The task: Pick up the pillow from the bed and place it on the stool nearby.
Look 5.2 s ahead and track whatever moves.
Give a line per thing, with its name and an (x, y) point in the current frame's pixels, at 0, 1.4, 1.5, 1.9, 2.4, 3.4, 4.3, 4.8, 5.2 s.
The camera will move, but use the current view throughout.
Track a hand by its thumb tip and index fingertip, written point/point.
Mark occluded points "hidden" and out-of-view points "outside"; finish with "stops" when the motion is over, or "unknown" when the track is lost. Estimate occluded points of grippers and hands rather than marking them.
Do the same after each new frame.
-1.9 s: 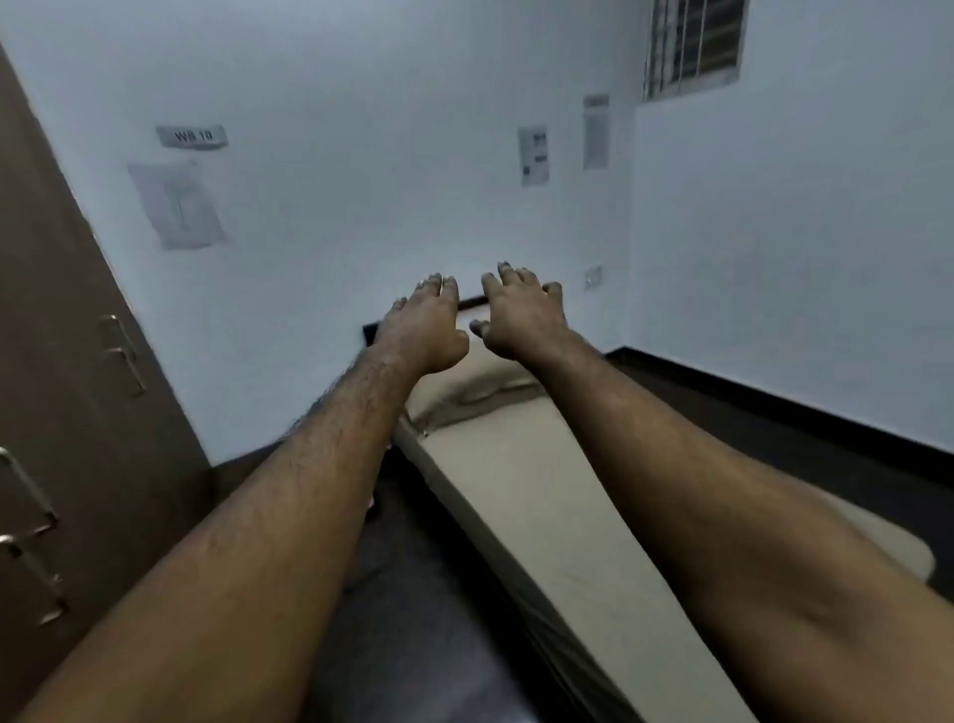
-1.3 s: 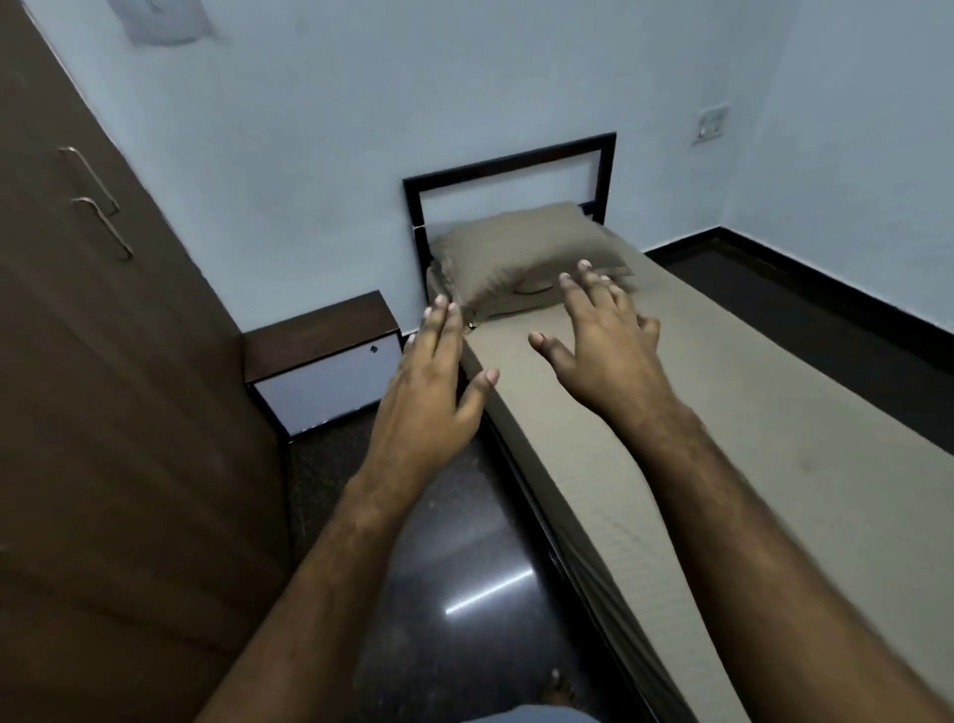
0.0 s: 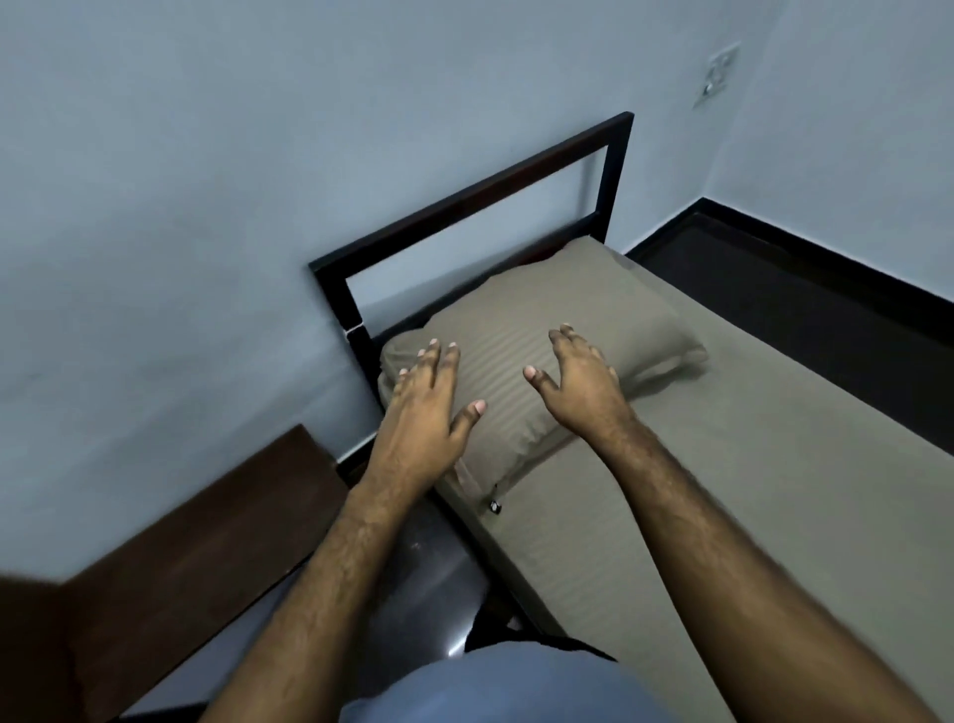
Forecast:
beige striped pillow stack: (537, 343) (539, 365) (537, 368) (537, 366) (530, 313) (217, 358) (78, 464) (227, 533) (234, 534)
left hand: (480, 394)/(447, 337) (545, 367)/(561, 324) (545, 372)/(561, 330) (550, 371)/(560, 330) (521, 341)/(514, 304) (78, 530)/(25, 487) outside (166, 611)/(145, 567) (120, 625)/(94, 681)
right hand: (528, 366)/(554, 329) (560, 350)/(625, 367) (561, 355)/(626, 386) (570, 360)/(605, 394) (536, 298)/(539, 316) (85, 385)/(121, 397) (18, 472)/outside (186, 545)/(215, 580) (193, 559)/(239, 580)

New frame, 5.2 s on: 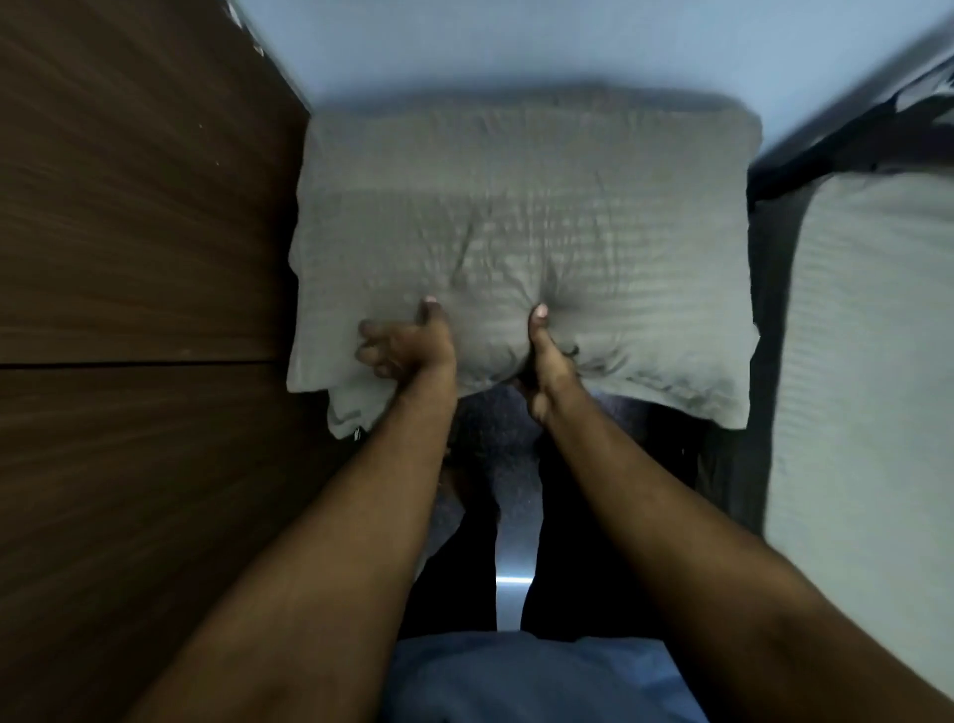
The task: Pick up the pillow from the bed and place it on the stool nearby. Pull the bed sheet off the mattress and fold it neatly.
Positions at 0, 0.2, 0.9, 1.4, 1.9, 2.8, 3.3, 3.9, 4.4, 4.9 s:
beige striped pillow stack: (525, 250) (527, 243) (524, 252) (510, 223) (471, 186) (475, 188) (421, 176) stops
left hand: (430, 303)/(384, 332) (390, 294)/(438, 312) (403, 352)/(438, 349) (365, 302)/(379, 300) (329, 285)/(362, 283) (520, 311)/(478, 267) (808, 322)/(779, 292) outside (946, 193)/(952, 204) (859, 210)/(803, 212)
right hand: (536, 301)/(529, 330) (557, 297)/(532, 317) (583, 328)/(565, 338) (557, 283)/(540, 284) (514, 266)/(496, 272) (558, 363)/(559, 362) (805, 359)/(803, 356) outside outside (842, 225)/(856, 198)

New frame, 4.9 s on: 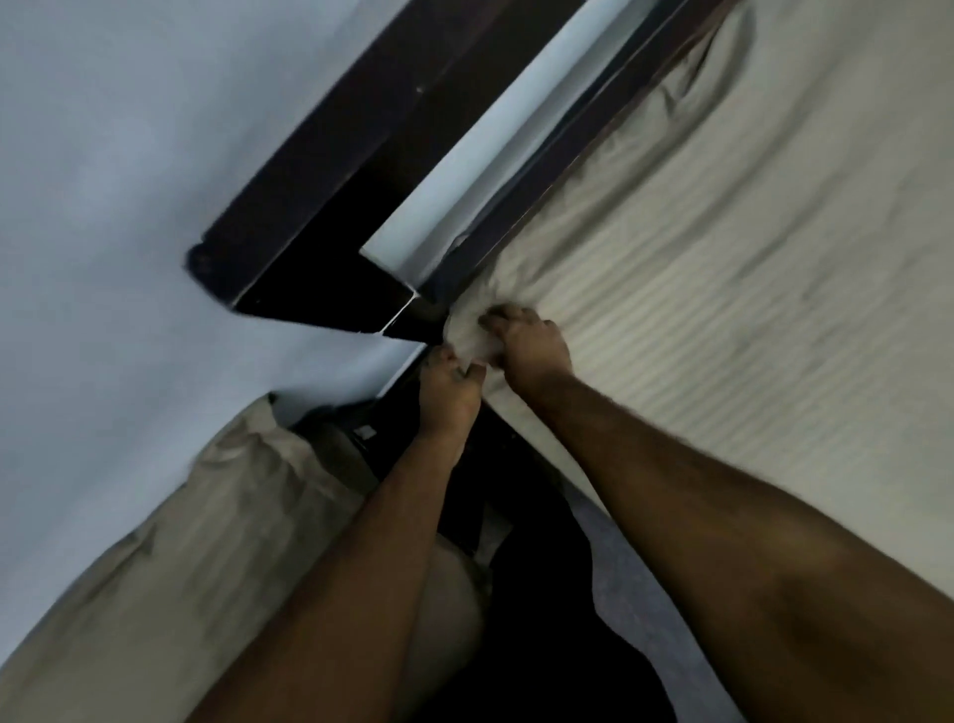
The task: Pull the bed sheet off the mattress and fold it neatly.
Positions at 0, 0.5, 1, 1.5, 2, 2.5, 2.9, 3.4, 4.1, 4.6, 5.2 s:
beige bed sheet: (760, 268) (702, 317) (851, 383) outside outside outside hidden hidden hidden hidden hidden
left hand: (486, 356)/(464, 361) (483, 371)/(450, 370) (506, 421)/(505, 448) (880, 637)/(864, 690) outside outside unknown
right hand: (497, 356)/(484, 315) (491, 351)/(494, 336) (543, 392)/(556, 388) (696, 624)/(713, 609) outside outside outside unknown

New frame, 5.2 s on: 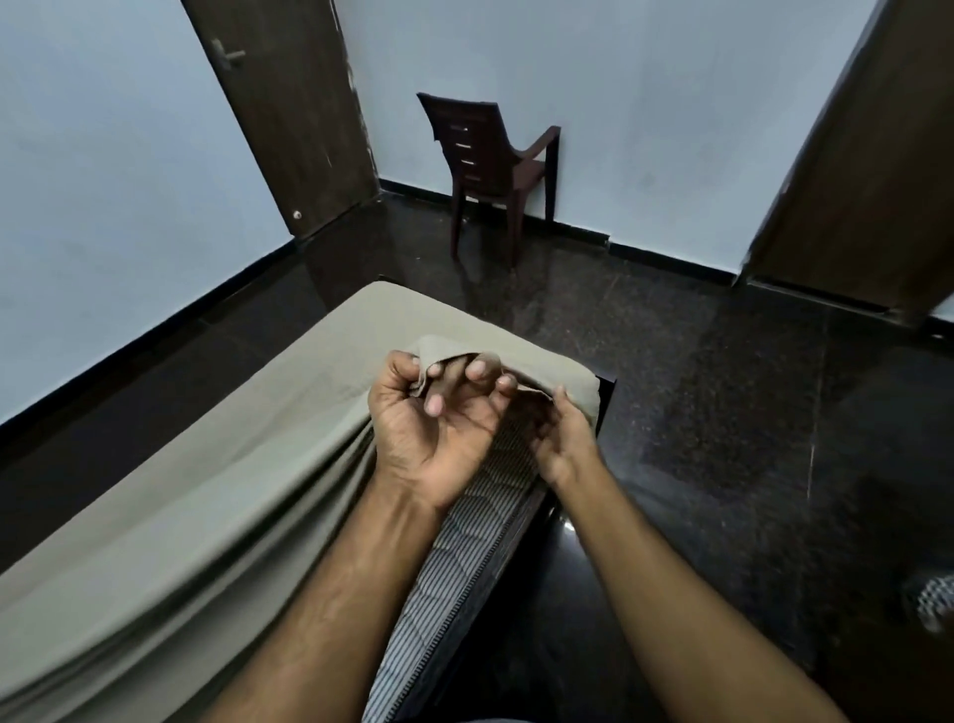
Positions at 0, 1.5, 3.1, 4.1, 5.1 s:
beige bed sheet: (261, 499) (502, 298) (521, 210) (440, 172) (436, 161)
left hand: (431, 360)/(437, 376) (600, 252)/(596, 231) (581, 132)/(570, 142) (475, 96)/(477, 105) (470, 161)/(431, 156)
right hand: (552, 385)/(532, 389) (615, 228)/(609, 221) (526, 184)/(517, 187) (444, 203)/(429, 204) (443, 153)/(447, 158)

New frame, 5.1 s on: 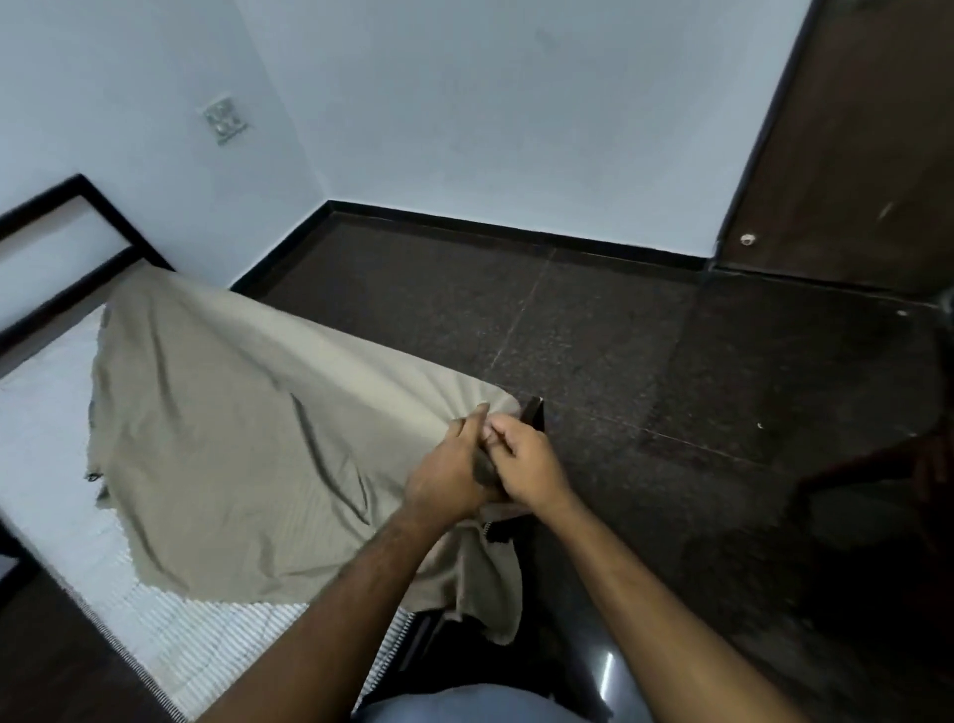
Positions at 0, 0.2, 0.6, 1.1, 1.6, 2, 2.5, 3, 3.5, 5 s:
beige bed sheet: (276, 440) (292, 420) (300, 376) (318, 318) (363, 252) (351, 260) (376, 187) (362, 192) (298, 208) (167, 167)
left hand: (509, 492)/(485, 408) (489, 410)/(489, 411) (502, 292)/(500, 322) (433, 236)/(435, 278) (433, 207)/(433, 222) (414, 179)/(434, 188) (423, 175)/(421, 181) (369, 126)/(380, 128) (289, 115)/(299, 135) (142, 119)/(139, 109)
right hand: (484, 429)/(480, 441) (493, 399)/(488, 415) (502, 372)/(500, 361) (504, 289)/(495, 291) (451, 229)/(444, 215) (434, 227)/(426, 226) (425, 158)/(416, 157) (398, 216)/(376, 204) (331, 210)/(322, 212) (173, 170)/(167, 167)

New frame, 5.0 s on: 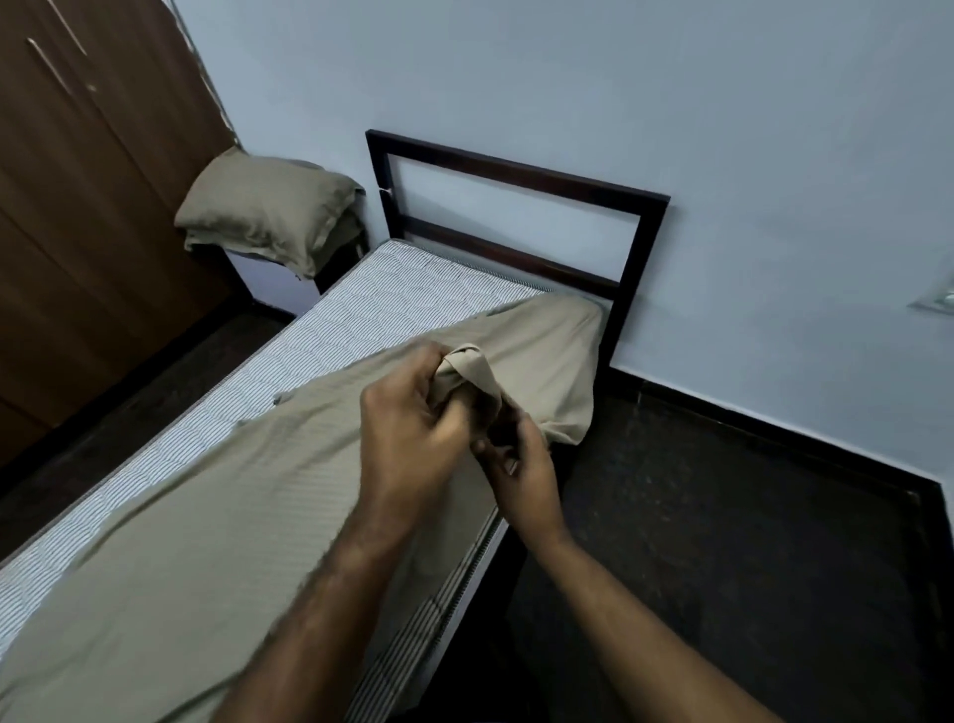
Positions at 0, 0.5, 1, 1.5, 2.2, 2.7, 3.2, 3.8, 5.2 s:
beige bed sheet: (298, 514) (339, 392) (394, 349) (448, 302) (494, 276) (486, 294) (515, 246) (452, 319) (267, 540)
left hand: (460, 391)/(474, 380) (439, 222)/(448, 251) (494, 215)/(456, 207) (519, 173)/(513, 204) (514, 172)/(518, 158) (566, 199)/(562, 202) (556, 164)/(562, 155) (404, 156)/(419, 147) outside
right hand: (473, 436)/(487, 416) (522, 339)/(512, 336) (544, 247)/(532, 240) (527, 255)/(526, 250) (589, 224)/(577, 214) (571, 245)/(571, 246) (589, 141)/(591, 145) (468, 265)/(469, 280) (76, 460)/(52, 462)

